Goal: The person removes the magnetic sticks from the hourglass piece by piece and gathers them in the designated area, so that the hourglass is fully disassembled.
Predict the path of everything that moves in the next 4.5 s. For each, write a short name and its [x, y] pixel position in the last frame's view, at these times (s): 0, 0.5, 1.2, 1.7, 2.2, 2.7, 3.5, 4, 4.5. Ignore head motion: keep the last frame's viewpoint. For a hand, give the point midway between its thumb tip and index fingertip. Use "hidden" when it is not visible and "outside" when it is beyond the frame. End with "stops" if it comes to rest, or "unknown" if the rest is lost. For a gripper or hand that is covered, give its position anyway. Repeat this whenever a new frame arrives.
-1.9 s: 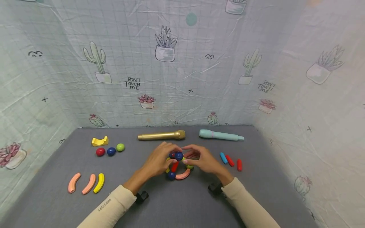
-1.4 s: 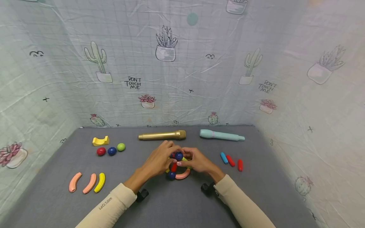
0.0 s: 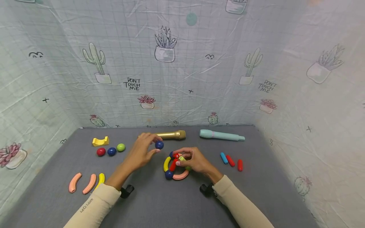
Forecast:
dark blue magnetic ball: [159, 145] [126, 145] [125, 150] stops
short lime green magnetic stick: [183, 160] [183, 159] [183, 160] [184, 161] [184, 162] [194, 153] [219, 156] [221, 159] [221, 159]
left hand: [159, 146] [127, 146] [131, 148] [161, 164] [170, 174] stops
right hand: [174, 159] [173, 158] [179, 161] [181, 164] [181, 165] [192, 155] [213, 155] [180, 158] [175, 157]

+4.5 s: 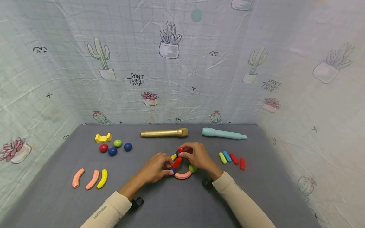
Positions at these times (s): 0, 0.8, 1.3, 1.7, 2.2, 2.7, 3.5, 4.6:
short red magnetic stick: [181, 150] [215, 155] [217, 156] stops
short red magnetic stick: [177, 163] [177, 163] [177, 163] [177, 162] [177, 162] [210, 156] [205, 157] hidden
curved pink magnetic stick: [183, 176] [183, 176] [183, 176] [183, 176] [183, 176] [183, 176] [178, 171] [183, 173]
dark blue magnetic ball: [173, 171] [173, 171] [173, 171] [173, 171] [172, 170] [171, 167] [170, 163] [166, 158]
dark blue magnetic ball: [179, 153] [179, 153] [179, 153] [179, 153] [179, 153] [179, 153] [181, 147] [185, 149]
left hand: [172, 171] [171, 169] [171, 169] [171, 170] [172, 170] [171, 168] [171, 165] [181, 174]
right hand: [178, 154] [211, 153] [198, 151] [175, 161] [177, 158] [207, 153] [178, 170] [187, 169]

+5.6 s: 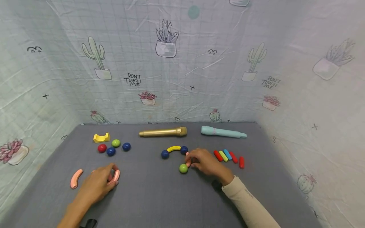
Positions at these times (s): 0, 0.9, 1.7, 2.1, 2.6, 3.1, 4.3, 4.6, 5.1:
curved pink magnetic stick: [116, 177] [106, 183] stops
green magnetic ball: [183, 168] [176, 172] [147, 155] [135, 146] [129, 146] stops
curved pink magnetic stick: [189, 161] [187, 167] [177, 175] [174, 177] [171, 174] [170, 176] [112, 185] stops
dark blue magnetic ball: [165, 155] [169, 152] [179, 152] [180, 153] [180, 152] [185, 152] [187, 162] [188, 165] [186, 169]
dark blue magnetic ball: [184, 150] hidden [188, 169] [185, 172] [183, 171] [179, 170] [172, 174] [167, 173] [156, 161]
curved yellow magnetic stick: [174, 148] [180, 150] [186, 156] [187, 162] [186, 159] [185, 166] [183, 170] [178, 174] [174, 174]
left hand: [118, 177] [170, 172] [150, 157] [137, 147] [166, 169] [171, 174] [148, 174] [169, 175] [159, 163]
right hand: [186, 165] [183, 166] [183, 172] [183, 173] [182, 172] [177, 172] [182, 168] [181, 171] [180, 174]

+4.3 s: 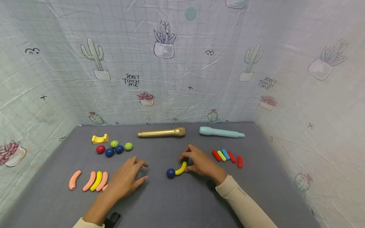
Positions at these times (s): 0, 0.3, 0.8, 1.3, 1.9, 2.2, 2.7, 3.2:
dark blue magnetic ball: [186, 162] [186, 164] [185, 169] [181, 171] [176, 170] [176, 170] [155, 156] [140, 149]
dark blue magnetic ball: [171, 173] [166, 173] [155, 161] [139, 142] [135, 143] stops
curved yellow magnetic stick: [181, 169] [177, 173] [173, 173] [169, 175] [168, 176] [160, 175] [129, 178] [120, 181]
left hand: [147, 173] [168, 175] [158, 163] [142, 145] [168, 177] [162, 176] [133, 180] [124, 183]
right hand: [181, 167] [180, 170] [179, 173] [177, 174] [172, 173] [172, 171] [152, 158] [137, 149]

